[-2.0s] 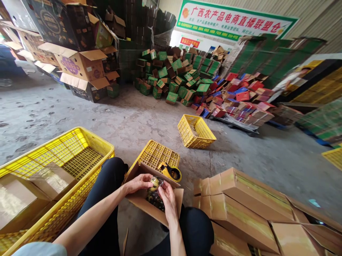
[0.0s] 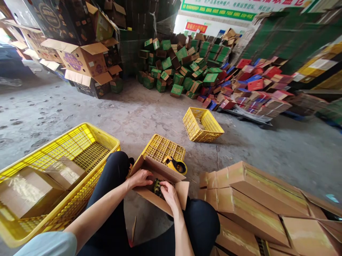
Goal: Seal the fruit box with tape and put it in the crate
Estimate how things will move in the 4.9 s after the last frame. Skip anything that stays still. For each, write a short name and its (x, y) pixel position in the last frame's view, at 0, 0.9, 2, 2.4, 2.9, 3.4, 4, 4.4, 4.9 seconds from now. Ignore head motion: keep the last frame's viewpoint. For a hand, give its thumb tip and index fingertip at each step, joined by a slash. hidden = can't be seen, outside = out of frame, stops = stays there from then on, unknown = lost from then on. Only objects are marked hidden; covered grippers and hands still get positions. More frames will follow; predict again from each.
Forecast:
plastic-wrapped yellow fruit: hidden (164, 187) (161, 178) (163, 178) stops
left hand: (152, 182)/(153, 178) (156, 179)/(159, 173) (160, 180)/(160, 174) (159, 171)/(163, 172) (159, 175)/(162, 172) (159, 178)/(163, 167) (159, 179)/(160, 172) (159, 181)/(160, 172) (158, 186)/(164, 167)
right hand: (161, 186)/(159, 184) (167, 182)/(166, 180) (167, 179)/(165, 176) (172, 178)/(170, 176) (171, 179)/(169, 175) (165, 180)/(167, 173) (164, 181)/(165, 177) (171, 177)/(167, 173) (169, 180)/(170, 174)

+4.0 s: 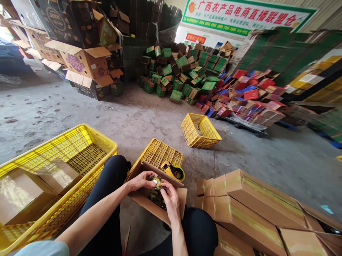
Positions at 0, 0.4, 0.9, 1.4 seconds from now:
left hand: (156, 186)/(157, 178) (156, 187)/(157, 177) (155, 192)/(162, 172) (157, 184)/(159, 178)
right hand: (162, 187)/(162, 183) (168, 183)/(164, 179) (166, 186)/(168, 180) (165, 187)/(168, 179)

